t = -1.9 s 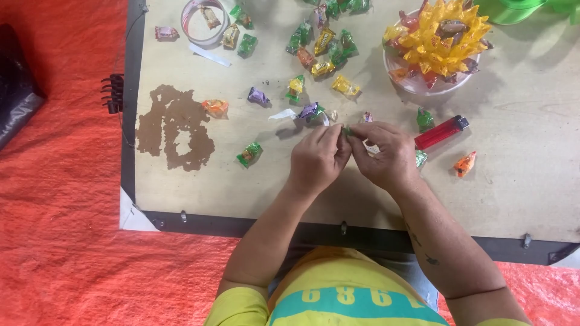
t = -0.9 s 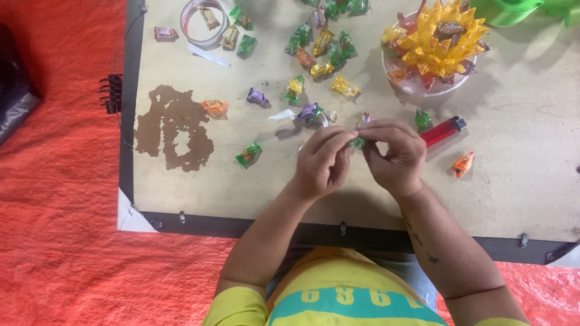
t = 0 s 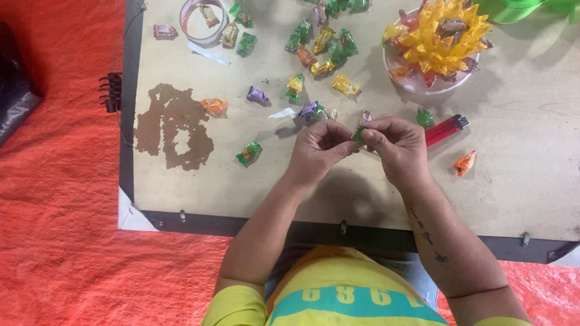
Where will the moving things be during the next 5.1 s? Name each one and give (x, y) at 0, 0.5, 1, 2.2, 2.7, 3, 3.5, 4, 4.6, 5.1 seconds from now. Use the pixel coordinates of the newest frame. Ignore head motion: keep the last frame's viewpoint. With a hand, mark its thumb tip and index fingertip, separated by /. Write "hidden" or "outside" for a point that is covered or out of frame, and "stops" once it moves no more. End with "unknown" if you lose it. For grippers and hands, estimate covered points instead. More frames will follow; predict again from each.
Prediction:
green wrapped candy: (359, 135) (371, 124) (350, 123) (350, 133) (348, 136) (354, 134) (348, 139) (333, 140) (344, 132) (340, 139)
left hand: (361, 146)/(355, 133) (355, 137)/(358, 135) (349, 127)/(349, 114) (343, 135)/(348, 124) (342, 132)/(350, 135) (338, 129)/(351, 129) (339, 128)/(346, 138) (318, 131)/(328, 136) (342, 125)/(346, 123) (328, 127)/(335, 127)
right hand: (362, 130)/(363, 123) (378, 121)/(381, 126) (351, 144)/(358, 137) (352, 131)/(351, 127) (356, 138)/(353, 128) (356, 138)/(360, 118) (351, 141)/(350, 129) (339, 150)/(340, 149) (359, 128)/(346, 144) (346, 145)/(344, 153)

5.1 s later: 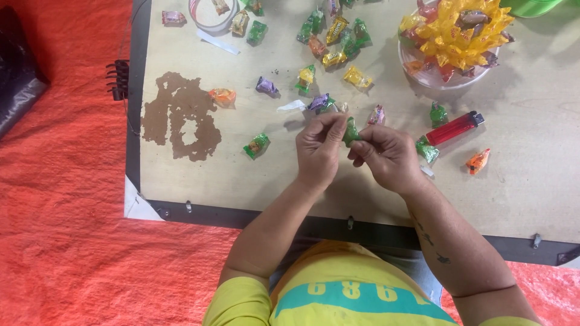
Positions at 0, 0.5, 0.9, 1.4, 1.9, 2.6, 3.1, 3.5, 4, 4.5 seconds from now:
green wrapped candy: (351, 132) (358, 142) (343, 145) (331, 149) (253, 140) (238, 125) stops
crumpled yellow wrapped candy: (306, 75) (306, 75) (306, 75) (306, 75) (306, 75) (314, 70) (339, 94) (362, 115) (363, 99) (374, 91)
green wrapped candy: (303, 85) (303, 85) (303, 85) (303, 85) (303, 85) (344, 99) (376, 109) (381, 110) (372, 121) (364, 117)
left hand: (337, 120)/(345, 121) (252, 112)/(258, 104) (342, 149)/(341, 140) (297, 164)/(289, 140) (239, 152)/(238, 143) (315, 76)/(307, 63) (369, 111)/(368, 109) (349, 107)/(362, 106) (348, 106)/(355, 102) (345, 92)/(350, 87)
right hand: (356, 139)/(353, 148) (367, 148)/(365, 167) (352, 151)/(361, 146) (338, 154)/(343, 144) (340, 145)/(345, 139) (362, 122)/(369, 117) (363, 120)/(372, 100) (392, 110)/(384, 113) (362, 127)/(360, 107) (373, 112)/(375, 107)

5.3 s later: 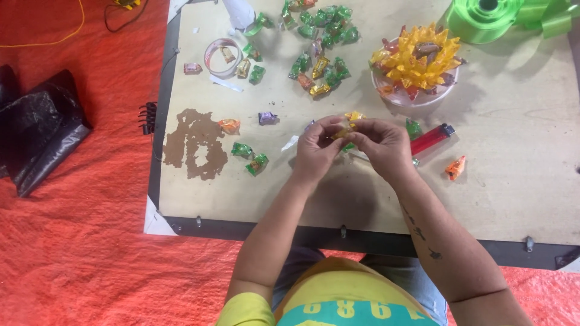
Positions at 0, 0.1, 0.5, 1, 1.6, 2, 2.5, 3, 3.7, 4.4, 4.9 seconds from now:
flat yellow wrapped candy: (345, 131) (345, 130) (348, 137) (348, 136) (355, 144) (342, 137) (345, 145) (346, 134) (345, 139) stops
left hand: (353, 140)/(344, 120) (352, 139)/(347, 122) (360, 144)/(353, 134) (349, 140)/(345, 152) (348, 147)/(341, 169) (345, 139)/(350, 131) (344, 137)/(349, 142) (345, 140)/(344, 126) (348, 144)/(352, 137) (345, 147)/(350, 138) (353, 147)/(354, 133)
right hand: (350, 135)/(351, 122) (355, 130)/(353, 121) (357, 131)/(359, 125) (359, 138)/(362, 133) (372, 130)/(373, 148) (355, 143)/(359, 140) (347, 147)/(352, 146) (357, 133)/(360, 129) (353, 136)/(348, 134) (363, 135)/(359, 131) (363, 133)/(363, 137)

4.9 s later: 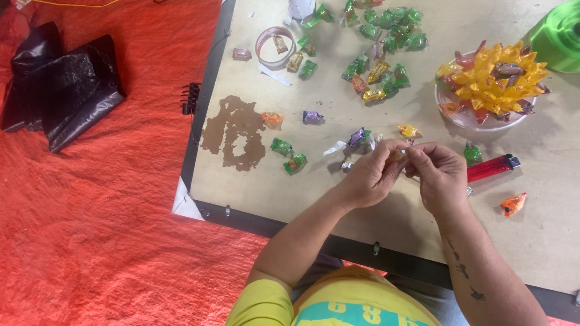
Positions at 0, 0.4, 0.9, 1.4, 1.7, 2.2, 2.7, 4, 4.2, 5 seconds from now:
flat yellow wrapped candy: (399, 155) (392, 145) (400, 156) (398, 153) (395, 152) (387, 153) (325, 136) (269, 148) stops
green wrapped candy: (395, 155) (395, 155) (395, 155) (395, 155) (395, 155) (395, 155) (395, 155) (410, 139) (408, 147) (411, 155)
left hand: (404, 162)/(408, 147) (382, 150)/(393, 141) (392, 154)/(402, 144) (388, 148)/(392, 149) (387, 145)/(389, 151) (394, 159)/(397, 154) (319, 132)/(322, 127) (396, 155)/(403, 135) (402, 166)/(406, 141) (406, 160)/(406, 159)
right hand: (413, 148)/(412, 152) (424, 142)/(423, 151) (403, 152)/(402, 154) (419, 148)/(411, 147) (401, 156)/(407, 148) (404, 156)/(405, 154) (406, 160)/(409, 154) (405, 149)/(414, 132) (412, 149)/(412, 143) (419, 145)/(413, 152)

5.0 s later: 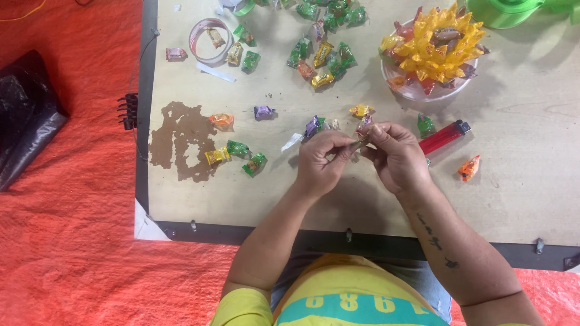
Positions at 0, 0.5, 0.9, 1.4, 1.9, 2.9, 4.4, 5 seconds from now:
green wrapped candy: (359, 144) (357, 146) (351, 141) (353, 137) (342, 124) (360, 133) (361, 141) (356, 140)
left hand: (360, 145)/(361, 143) (348, 149)/(353, 147) (357, 150)/(356, 136) (346, 143)/(350, 129) (332, 133)/(339, 113) (355, 143)/(356, 139) (355, 150)/(345, 115) (351, 145)/(351, 130)
right hand: (372, 127)/(368, 134) (357, 141)/(362, 139) (358, 138)/(360, 138) (378, 121)/(376, 128) (366, 135)/(356, 128) (364, 138)/(359, 137) (368, 134)/(370, 121) (359, 145)/(362, 130)

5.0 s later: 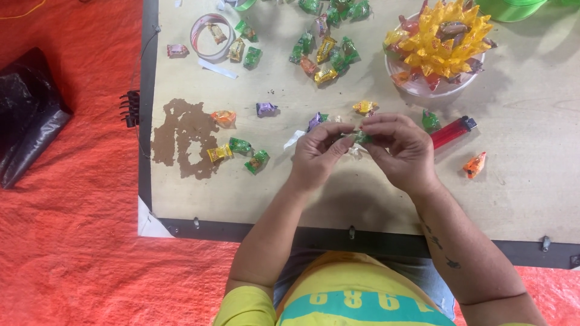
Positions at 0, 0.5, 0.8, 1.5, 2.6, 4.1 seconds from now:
green wrapped candy: (360, 138) (347, 123) (357, 132) (352, 131) (357, 136) (341, 127)
left hand: (354, 142)/(354, 127) (341, 137)/(342, 118) (345, 146)/(354, 126) (339, 132)/(344, 122) (353, 135)/(355, 128) (351, 128)/(347, 130)
right hand: (362, 142)/(366, 127) (355, 138)/(362, 127) (356, 136)/(357, 133) (364, 131)/(369, 124) (369, 123)/(365, 128) (357, 140)/(350, 145)

